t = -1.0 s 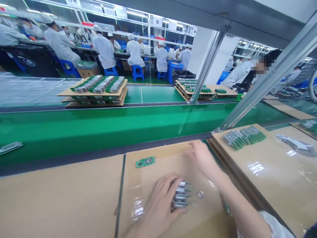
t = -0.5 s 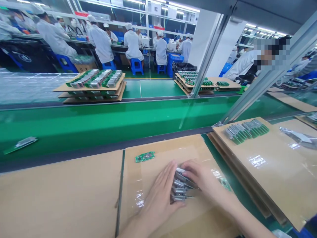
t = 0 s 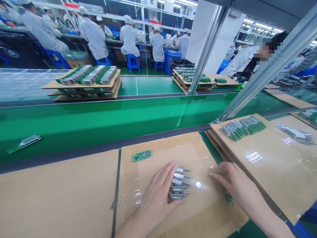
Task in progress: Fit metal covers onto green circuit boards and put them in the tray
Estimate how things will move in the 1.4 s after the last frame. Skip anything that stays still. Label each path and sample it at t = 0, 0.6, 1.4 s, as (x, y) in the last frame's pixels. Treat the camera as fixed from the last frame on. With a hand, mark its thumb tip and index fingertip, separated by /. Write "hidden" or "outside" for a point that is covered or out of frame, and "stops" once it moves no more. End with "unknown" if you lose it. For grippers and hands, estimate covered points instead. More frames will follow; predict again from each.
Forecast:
green circuit board with silver cover: hidden (188, 151) (182, 165)
left hand: (181, 201)/(178, 164) (182, 203)/(178, 166) (181, 204)/(172, 160)
right hand: (212, 174)/(217, 170) (191, 149)/(190, 146) (185, 163)/(179, 165)

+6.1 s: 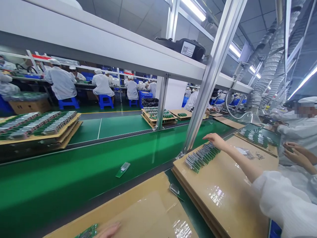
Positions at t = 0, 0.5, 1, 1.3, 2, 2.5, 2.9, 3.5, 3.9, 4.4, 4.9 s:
green circuit board with silver cover: (175, 192) (175, 192) (174, 187) (172, 189) (186, 165) (191, 172) stops
green circuit board with silver cover: (123, 170) (125, 182) (126, 194) outside outside outside outside outside outside outside outside
right hand: (206, 139)/(205, 139) (207, 143)/(200, 142) (183, 195)/(174, 191) (178, 193)/(173, 194) (184, 167)/(182, 163) (180, 230)/(171, 229) outside outside outside outside outside

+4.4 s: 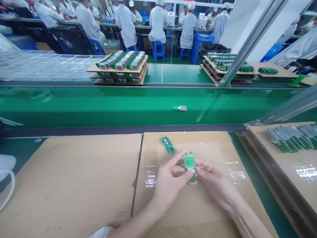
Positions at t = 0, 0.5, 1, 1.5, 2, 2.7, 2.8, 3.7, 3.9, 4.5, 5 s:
green circuit board with silver cover: (190, 167) (191, 169) (199, 192) (195, 191) (199, 194) stops
green circuit board with silver cover: (180, 108) (180, 108) (180, 108) (197, 110) (186, 175) (192, 174) (191, 172) (191, 170) (190, 171) (195, 175) (180, 169)
small round silver coin cell: hidden hidden (204, 120) (199, 113) (200, 127) (203, 163) (197, 164) hidden hidden hidden (197, 164)
left hand: (196, 170)/(186, 148) (197, 173)/(189, 153) (206, 202)/(200, 187) (200, 195)/(201, 188) (192, 169)/(193, 160) (191, 173)/(190, 148) (191, 174)/(191, 150) (198, 173)/(189, 150) (197, 174)/(189, 151) (201, 179)/(193, 152) (190, 175)/(182, 165)
right hand: (195, 166)/(185, 160) (194, 164)/(186, 163) (204, 119)/(202, 123) (198, 111)/(199, 115) (201, 174)/(197, 182) (207, 171)/(203, 166) (203, 172)/(199, 168) (200, 168)/(190, 160) (200, 167)/(189, 160) (200, 167)/(193, 168) (202, 167)/(196, 166)

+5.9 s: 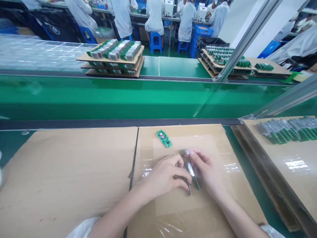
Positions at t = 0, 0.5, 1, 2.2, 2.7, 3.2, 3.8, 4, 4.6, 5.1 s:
green circuit board with silver cover: (164, 138) (164, 138) (166, 140) (189, 154) (191, 157) (194, 157) (194, 159) (194, 160) (194, 164) (180, 149)
green circuit board with silver cover: (187, 183) (191, 181) (196, 184) stops
small round silver coin cell: (187, 152) (186, 152) (190, 150) (204, 150) (193, 154) hidden hidden hidden hidden (198, 147)
left hand: (190, 189)/(192, 188) (192, 183)/(193, 183) (154, 142)/(171, 138) (188, 156)/(192, 142) (193, 161)/(193, 142) (198, 161)/(189, 140) (199, 163)/(189, 143) (200, 164)/(190, 142) (202, 169)/(195, 145) (186, 155)/(177, 141)
right hand: (190, 150)/(186, 154) (190, 151)/(185, 154) (193, 148)/(190, 153) (208, 156)/(205, 153) (198, 160)/(194, 156) (199, 158)/(191, 153) (199, 155)/(189, 158) (198, 155)/(189, 159) (197, 159)/(190, 159) (202, 152)/(198, 152)

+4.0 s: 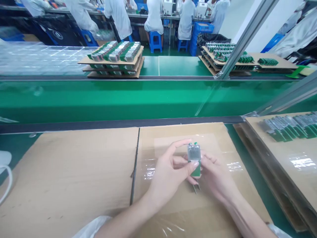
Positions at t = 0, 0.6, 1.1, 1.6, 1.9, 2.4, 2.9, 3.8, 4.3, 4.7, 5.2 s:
green circuit board with silver cover: (194, 160) (194, 163) (180, 148) (178, 165) (179, 178) (178, 195) (179, 191) (178, 187) (177, 183) stops
green circuit board with silver cover: (198, 186) (198, 186) (198, 186) (198, 186) (198, 186) (198, 186) (196, 180) (180, 188) stops
green circuit board with silver cover: (195, 189) (195, 189) (195, 189) (195, 189) (195, 189) (185, 184) (181, 192) (178, 190) (177, 186) stops
small round silver coin cell: hidden hidden (199, 146) (195, 152) stops
left hand: (200, 163)/(191, 142) (202, 168)/(196, 144) (186, 155)/(177, 141) (178, 170)/(172, 161) (176, 179)/(171, 164) (177, 201)/(173, 182) (176, 197)/(184, 179) (174, 200)/(187, 175) (175, 200)/(187, 176) (175, 200)/(187, 174) (172, 205)/(189, 172)
right hand: (198, 155)/(189, 159) (198, 158)/(191, 159) (203, 151)/(199, 151) (197, 148)/(197, 153) (201, 150)/(201, 150) (188, 186)/(185, 179) (197, 175)/(201, 170) (182, 197)/(185, 198) (184, 194)/(183, 194) stops

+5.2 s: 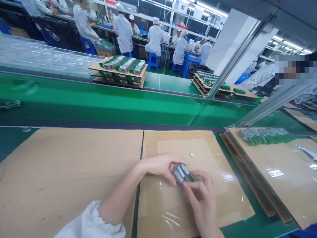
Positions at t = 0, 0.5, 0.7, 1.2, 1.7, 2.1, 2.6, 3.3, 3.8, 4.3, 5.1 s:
green circuit board with silver cover: (178, 177) (179, 178) (178, 178) (176, 176) (177, 177) (179, 178) (180, 177) (226, 161) (258, 149) (261, 153) (268, 159)
green circuit board with silver cover: (187, 173) (187, 173) (186, 173) (186, 172) (185, 172) (187, 171) (187, 173) (235, 159) (267, 149) (271, 152) (277, 158)
green circuit board with silver cover: (182, 175) (183, 176) (182, 176) (181, 174) (181, 174) (183, 175) (183, 175) (231, 159) (262, 149) (266, 152) (272, 158)
left hand: (179, 193)/(190, 167) (182, 163)/(187, 164) (179, 165)/(187, 165) (179, 167)/(187, 165) (175, 186)/(178, 164) (176, 187)/(178, 168) (178, 179)/(175, 161) (182, 158)/(172, 153) (183, 158)/(173, 152) (182, 157)/(173, 152) (143, 120)/(140, 118)
right hand: (186, 184)/(184, 188) (187, 186)/(186, 190) (185, 186)/(184, 190) (184, 183)/(183, 186) (187, 182)/(187, 182) (190, 171)/(186, 171) (178, 180)/(186, 160) unknown

